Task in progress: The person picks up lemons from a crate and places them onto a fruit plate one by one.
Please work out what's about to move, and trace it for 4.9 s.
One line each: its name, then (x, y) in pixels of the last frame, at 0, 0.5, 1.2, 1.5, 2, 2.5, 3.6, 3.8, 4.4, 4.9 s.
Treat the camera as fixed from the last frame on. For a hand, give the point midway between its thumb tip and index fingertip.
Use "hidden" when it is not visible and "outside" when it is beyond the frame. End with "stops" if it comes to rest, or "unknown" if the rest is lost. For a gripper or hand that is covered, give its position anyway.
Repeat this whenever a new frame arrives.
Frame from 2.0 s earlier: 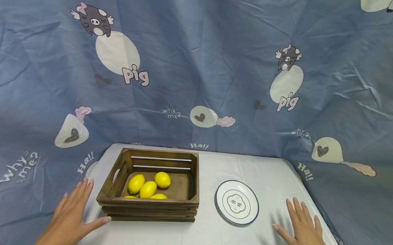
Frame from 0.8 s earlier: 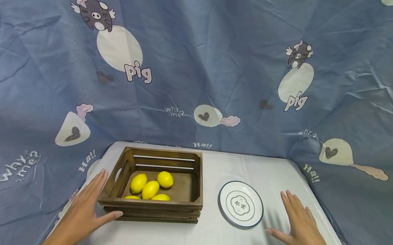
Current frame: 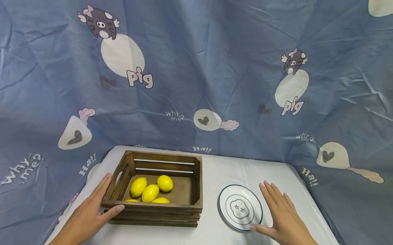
right hand: (251, 205) (233, 198) (202, 181) (190, 174) (171, 167) (158, 173) (150, 182) (151, 184) (152, 188) (157, 189)

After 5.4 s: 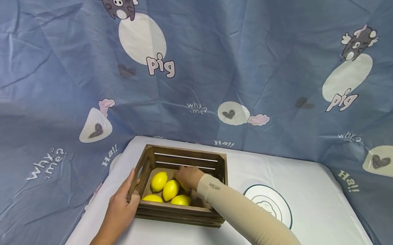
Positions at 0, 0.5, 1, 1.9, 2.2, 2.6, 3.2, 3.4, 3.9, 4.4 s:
yellow lemon: (182, 181) (182, 182) (180, 180) (180, 177) (183, 180) (183, 182) (184, 184) (184, 186) (189, 182) (201, 179)
right hand: (179, 184) (179, 183) (176, 182) (176, 179) (179, 181) (179, 183) (181, 187) (181, 188) (183, 183) (194, 179)

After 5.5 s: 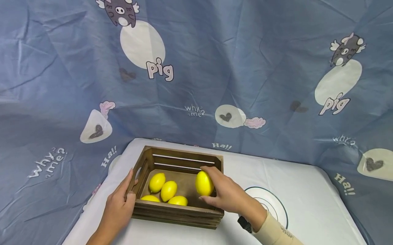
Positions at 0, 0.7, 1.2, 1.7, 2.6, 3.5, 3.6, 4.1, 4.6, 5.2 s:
yellow lemon: (204, 184) (204, 186) (204, 185) (207, 185) (275, 197) (287, 209) (287, 210) (286, 211) (283, 213) (280, 213)
left hand: (127, 178) (131, 173) (133, 170) (132, 172) (131, 175) stops
right hand: (195, 182) (195, 184) (196, 183) (199, 182) (266, 193) (281, 205) (281, 206) (281, 207) (278, 209) (272, 209)

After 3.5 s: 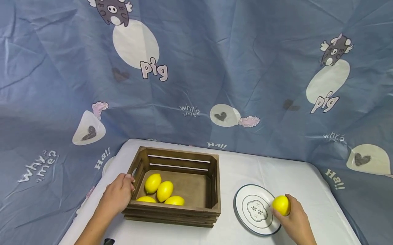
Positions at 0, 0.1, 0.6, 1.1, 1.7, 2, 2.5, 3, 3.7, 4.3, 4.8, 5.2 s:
yellow lemon: (281, 206) (281, 206) (281, 207) (278, 209) (275, 209) (273, 207) (270, 207) (269, 201) stops
right hand: (275, 202) (275, 202) (275, 204) (272, 206) (267, 206) (267, 206) (266, 205) (260, 190) (220, 173) (186, 175) (181, 182) (175, 192)

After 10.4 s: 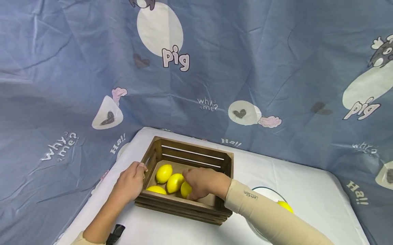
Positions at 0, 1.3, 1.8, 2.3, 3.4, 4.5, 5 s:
yellow lemon: (187, 190) (210, 176) (228, 174) (258, 182) (283, 209) (275, 216) (272, 217)
right hand: (184, 189) (204, 177) (220, 175) (249, 182) (275, 205) (269, 214) (266, 215)

